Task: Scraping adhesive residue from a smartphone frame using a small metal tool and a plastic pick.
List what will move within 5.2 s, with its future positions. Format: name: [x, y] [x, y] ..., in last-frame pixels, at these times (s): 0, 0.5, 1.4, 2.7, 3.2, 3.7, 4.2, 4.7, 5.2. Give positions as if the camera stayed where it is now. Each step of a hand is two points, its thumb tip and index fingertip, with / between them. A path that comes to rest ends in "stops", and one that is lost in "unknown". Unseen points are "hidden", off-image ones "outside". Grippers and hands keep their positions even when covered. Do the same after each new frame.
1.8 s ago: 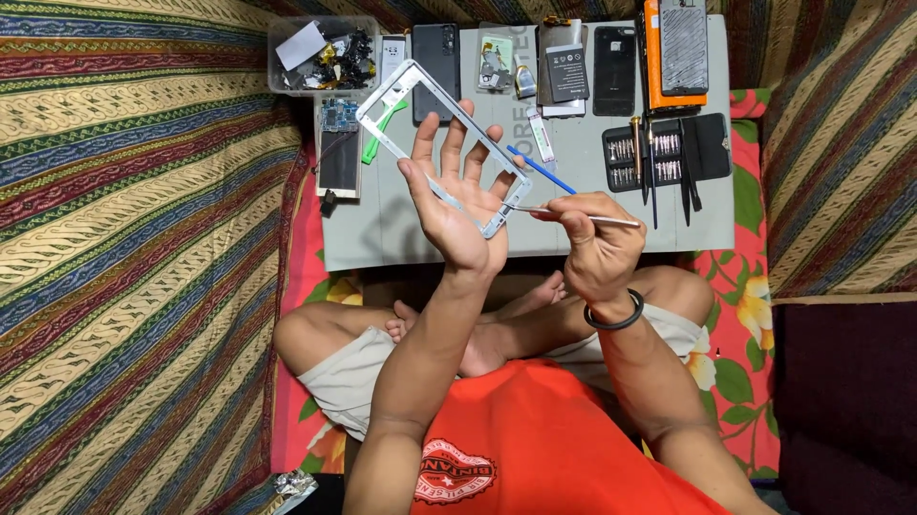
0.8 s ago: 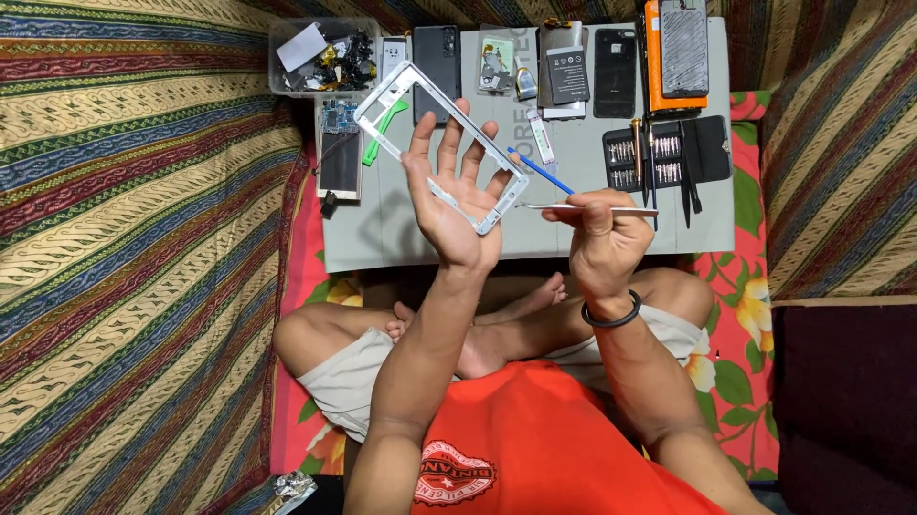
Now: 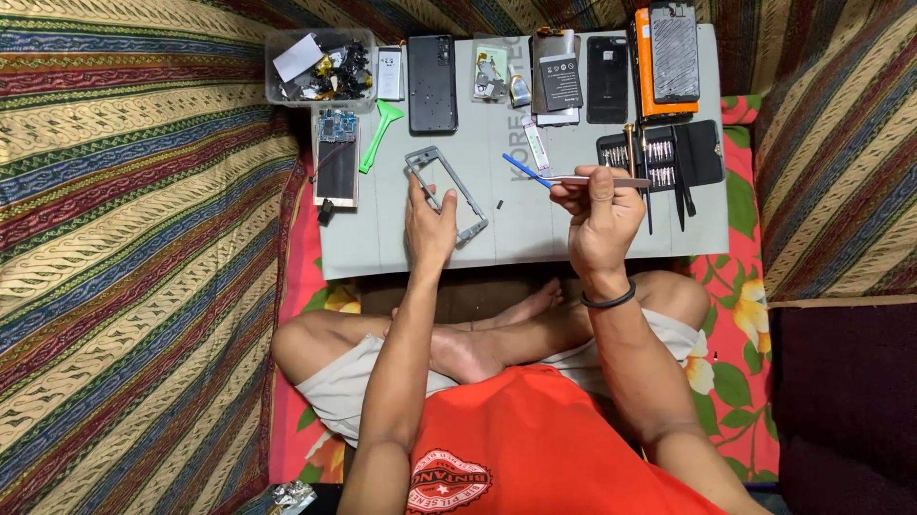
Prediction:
silver-white smartphone frame: [446, 196] [442, 194] [442, 194] [438, 196] [448, 221] [449, 216] [497, 222] [523, 246] [507, 263]
curved metal tweezers: [593, 180] [575, 181] [540, 198] [543, 203] [551, 198] [546, 207] [554, 202] [579, 219] [611, 233]
left hand: [450, 194]/[412, 177] [496, 183]/[487, 163] [372, 97]/[376, 96] [443, 208]/[465, 198] [462, 190]/[459, 187] [459, 198]/[456, 195] [464, 198]/[466, 170] [488, 223]/[490, 196] [479, 197]/[499, 205]
right hand: [606, 169]/[581, 171] [586, 172]/[564, 173] [536, 192]/[527, 196] [545, 190]/[531, 199] [570, 185]/[545, 193] [556, 183]/[539, 206] [542, 188]/[535, 187] [563, 207]/[554, 212] [640, 182]/[601, 215]

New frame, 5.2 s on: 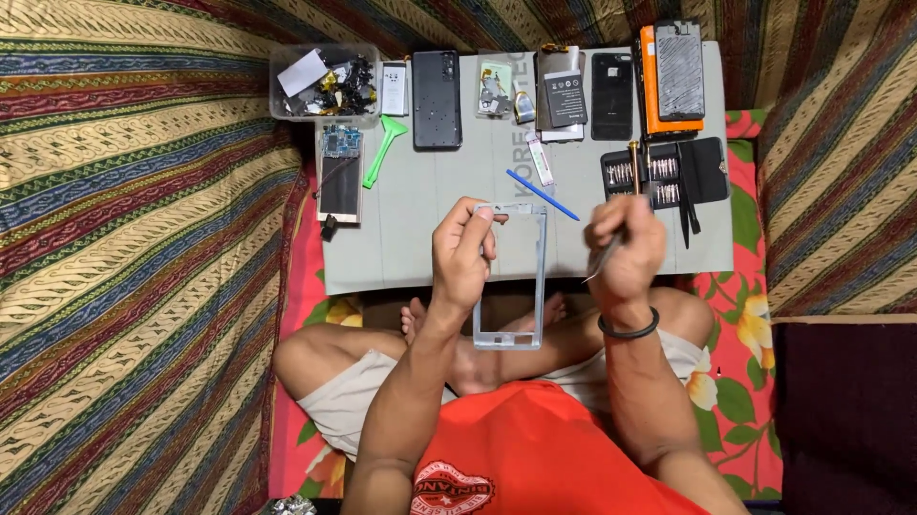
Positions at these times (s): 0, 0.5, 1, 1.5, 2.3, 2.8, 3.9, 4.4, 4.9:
silver-white smartphone frame: [510, 276] [512, 265] [508, 262] [514, 263] [519, 263] [522, 263] [500, 251] [455, 230] [446, 228]
curved metal tweezers: [613, 246] [593, 207] [571, 203] [568, 207] [578, 213] [573, 211] [604, 197] [599, 196] [594, 196]
left hand: [482, 210]/[502, 217] [479, 200]/[497, 199] [476, 200]/[491, 196] [481, 200]/[497, 197] [484, 198]/[500, 194] [486, 199]/[504, 195] [463, 192]/[479, 187] [434, 184]/[442, 185] [435, 188]/[422, 184]
right hand: [642, 196]/[604, 228] [573, 205]/[580, 193] [552, 199]/[549, 198] [553, 200]/[550, 197] [557, 205]/[559, 199] [550, 208]/[551, 204] [584, 195]/[583, 190] [576, 192]/[577, 185] [571, 193]/[574, 185]

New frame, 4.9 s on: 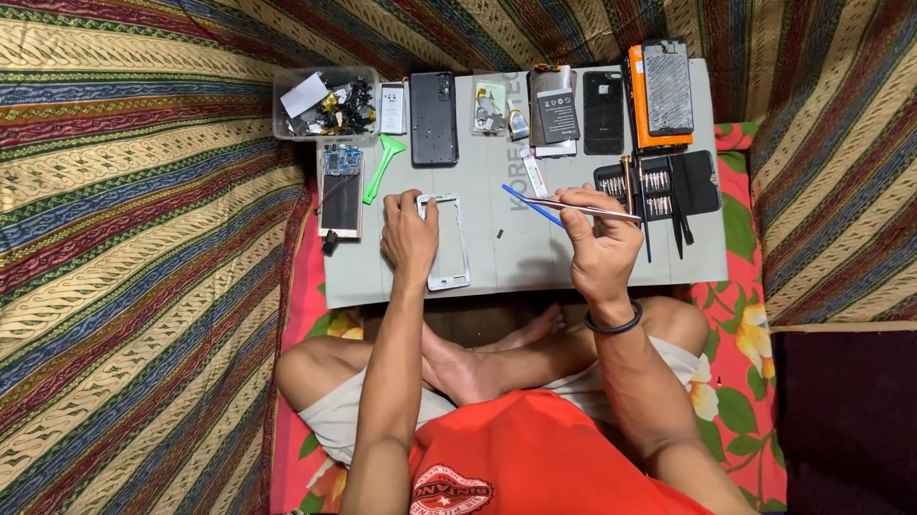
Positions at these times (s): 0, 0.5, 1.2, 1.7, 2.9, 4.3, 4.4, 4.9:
silver-white smartphone frame: [443, 242] [444, 244] [444, 244] [444, 244] [473, 268] [523, 290] [522, 290] [555, 250]
curved metal tweezers: [582, 209] [571, 213] [565, 214] [538, 220] [566, 240] [595, 223] [595, 223] [629, 174]
left hand: [431, 203]/[419, 199] [503, 206]/[502, 193] [378, 139]/[385, 152] [351, 130]/[322, 64] [465, 221]/[464, 210] [477, 214]/[499, 210] [480, 213]/[499, 209] [506, 222]/[504, 180]
right hand: [560, 206]/[562, 198] [547, 213]/[550, 203] [545, 217]/[546, 207] [527, 228]/[525, 218] [551, 238]/[554, 226] [565, 240]/[590, 212] [567, 237]/[592, 211] [591, 186]/[627, 162]

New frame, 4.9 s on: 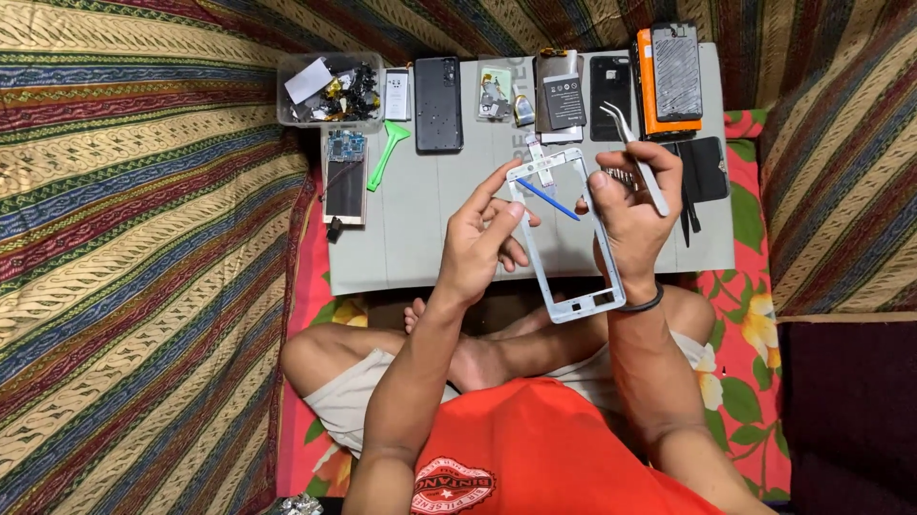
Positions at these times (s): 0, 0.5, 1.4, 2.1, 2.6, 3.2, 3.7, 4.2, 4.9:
silver-white smartphone frame: [565, 235] [517, 209] [495, 213] [497, 202] [495, 203] [488, 199] [444, 216] [449, 221] [496, 242]
curved metal tweezers: [640, 160] [597, 207] [582, 241] [580, 234] [578, 239] [545, 282] hidden hidden [589, 231]
tiny black phone part: [506, 221] [506, 221] [506, 221] [506, 221] [506, 221] [506, 221] [506, 221] [505, 216] [560, 203]
left hand: [515, 207]/[513, 166] [463, 187]/[455, 148] [441, 185]/[431, 148] [445, 170]/[433, 135] [442, 170]/[434, 139] [500, 215]/[447, 149] [441, 206]/[378, 166] [449, 214]/[404, 162] [491, 228]/[481, 181]
right hand: [602, 173]/[638, 148] [580, 221]/[590, 197] [558, 256]/[572, 232] [559, 256]/[572, 221] [553, 264]/[568, 225] [506, 279]/[515, 252] [587, 218]/[552, 212] [513, 224]/[505, 212] [567, 192]/[563, 181]

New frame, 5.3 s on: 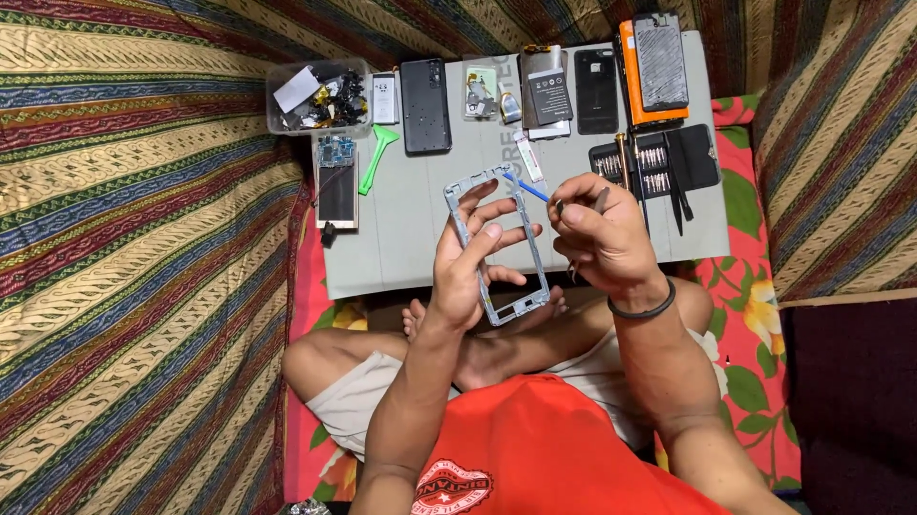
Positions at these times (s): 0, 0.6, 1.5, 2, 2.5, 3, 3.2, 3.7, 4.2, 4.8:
silver-white smartphone frame: [496, 245] [501, 251] [511, 260] [521, 269] stops
tiny black phone part: [559, 207] [541, 219] [536, 222] [544, 202] [546, 204] [540, 209] [537, 206] [524, 207] [524, 212] hidden
left hand: [493, 226]/[493, 184] [499, 230]/[502, 191] [509, 235]/[490, 179] [515, 241]/[501, 184] [515, 241]/[505, 186] [517, 242]/[509, 191] [517, 242]/[509, 190] [519, 248]/[520, 211] [519, 251]/[524, 213] [516, 251]/[506, 207]
right hand: [568, 211]/[561, 193] [549, 222]/[547, 208] [535, 225]/[541, 216] [540, 205]/[539, 187] [539, 208]/[541, 193] [535, 210]/[542, 205] [539, 208]/[542, 202] [533, 208]/[536, 200] [530, 214]/[534, 203] [543, 219]/[547, 197]

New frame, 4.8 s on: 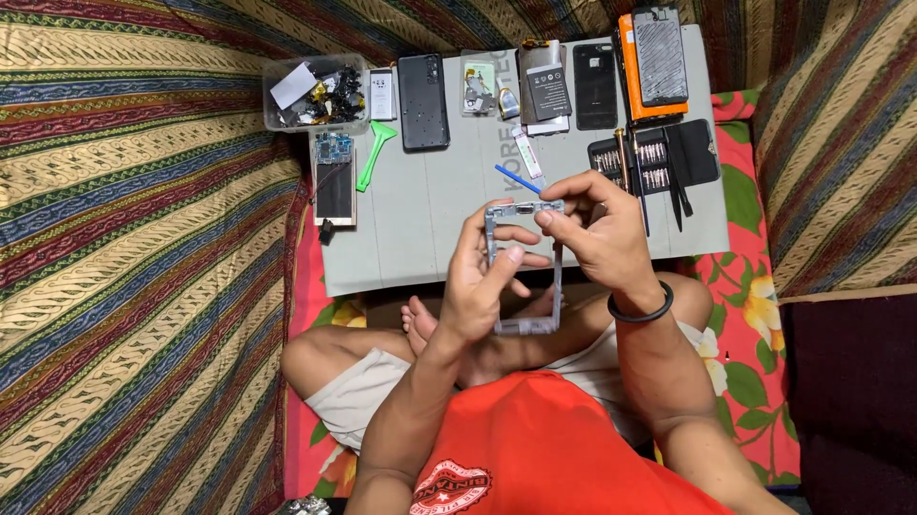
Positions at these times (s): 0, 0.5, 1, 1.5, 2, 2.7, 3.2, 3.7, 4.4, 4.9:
silver-white smartphone frame: [524, 267] [510, 273] [515, 274] [531, 288] [526, 287] [517, 265] [513, 263] [514, 265] [504, 269] [499, 268]
left hand: [516, 247]/[505, 202] [512, 226]/[493, 219] [513, 223]/[498, 223] [502, 229]/[505, 223] [503, 230]/[505, 228] [518, 226]/[509, 225] [500, 219]/[500, 217] [510, 225]/[506, 225] [497, 228]/[495, 227] [496, 228]/[494, 230]
right hand: [543, 214]/[547, 191] [525, 226]/[526, 209] [526, 228]/[528, 209] [542, 217]/[538, 206] [538, 221]/[535, 211] [534, 224]/[541, 225] [533, 217]/[530, 207] [525, 220]/[522, 221] [514, 227]/[510, 227] [513, 228]/[509, 229]

